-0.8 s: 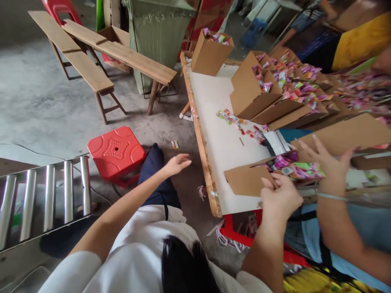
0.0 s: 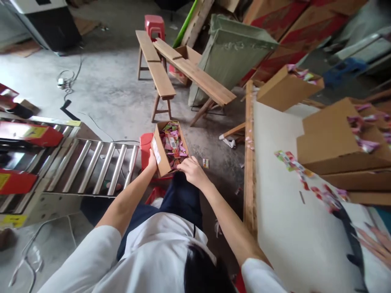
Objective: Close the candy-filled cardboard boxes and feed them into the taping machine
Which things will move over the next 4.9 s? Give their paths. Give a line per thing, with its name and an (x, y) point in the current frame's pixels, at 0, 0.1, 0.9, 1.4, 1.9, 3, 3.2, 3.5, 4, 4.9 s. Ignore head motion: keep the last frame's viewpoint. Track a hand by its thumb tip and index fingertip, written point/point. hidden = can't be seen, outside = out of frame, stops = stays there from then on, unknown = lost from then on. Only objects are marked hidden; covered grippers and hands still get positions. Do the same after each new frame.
candy-filled cardboard box with white label: (169, 148) (166, 147) (160, 150) (156, 149) (165, 151) (20, 155) (12, 153) hidden hidden hidden
candy-filled cardboard box: (313, 226) (313, 226) (313, 226) (313, 226) (313, 226) (313, 226) (313, 226) (313, 226) (317, 226) (166, 148)
red plastic stool: (147, 149) (147, 149) (147, 149) (147, 149) (147, 149) (147, 149) (147, 149) (158, 148) (156, 153) (156, 153)
right hand: (182, 167)/(178, 170) (177, 164)/(174, 167) (151, 155)/(152, 143) (151, 155)/(164, 141) (172, 159)/(181, 144) (186, 189)/(182, 179) (200, 191)/(195, 182) (313, 223)/(366, 236) (349, 271)/(373, 291) (161, 154)/(163, 142)

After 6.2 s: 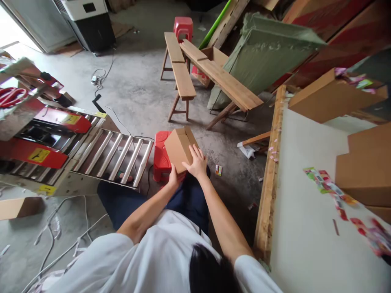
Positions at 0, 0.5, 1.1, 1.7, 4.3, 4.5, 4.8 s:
candy-filled cardboard box: (183, 149) (102, 150) (52, 135) hidden hidden hidden hidden
candy-filled cardboard box with white label: outside outside outside outside (187, 144) (179, 146) (179, 145)
left hand: (172, 165)/(182, 167) (115, 163)/(116, 159) (79, 142)/(60, 130) (165, 188)/(165, 187) unknown
right hand: (185, 162)/(190, 146) (121, 169)/(110, 150) (169, 172)/(169, 166) (181, 197)/(176, 190) (196, 164)/(201, 168) (190, 166)/(190, 165) (171, 158)/(177, 141)

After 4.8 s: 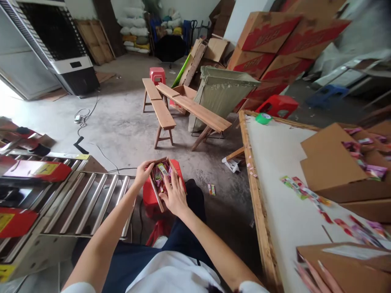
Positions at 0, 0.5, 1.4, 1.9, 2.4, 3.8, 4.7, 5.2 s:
candy-filled cardboard box with white label: (165, 182) (167, 183) (164, 177) (146, 187) (74, 203) hidden hidden hidden
red plastic stool: (160, 186) (160, 186) (160, 186) (160, 186) (160, 186) (160, 186) (164, 181) (165, 178)
left hand: (154, 163)/(156, 162) (160, 164)/(159, 169) (149, 172)/(150, 167) (135, 202)/(143, 195) (101, 206)/(91, 193) (131, 216)/(128, 205) (134, 216)/(129, 205) (136, 213)/(129, 202)
right hand: (160, 194)/(164, 176) (160, 185)/(155, 177) (158, 195)/(168, 172) (151, 202)/(154, 174) (96, 215)/(82, 196) (180, 226)/(175, 220) (178, 195)/(187, 190) (176, 192)/(186, 188)

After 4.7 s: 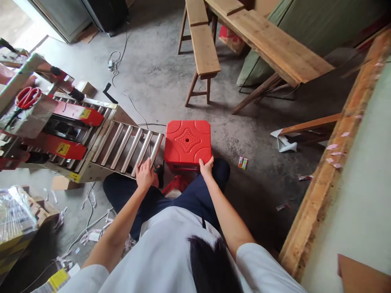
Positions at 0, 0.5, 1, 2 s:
red plastic stool: (188, 142) (188, 138) (179, 129) (199, 111)
left hand: (153, 167)/(150, 157) (155, 165)/(150, 154) (155, 165)/(148, 155) (231, 139)/(227, 138)
right hand: (200, 159)/(212, 156) (198, 155)/(211, 153) (189, 146)/(203, 145) (292, 161)/(279, 160)

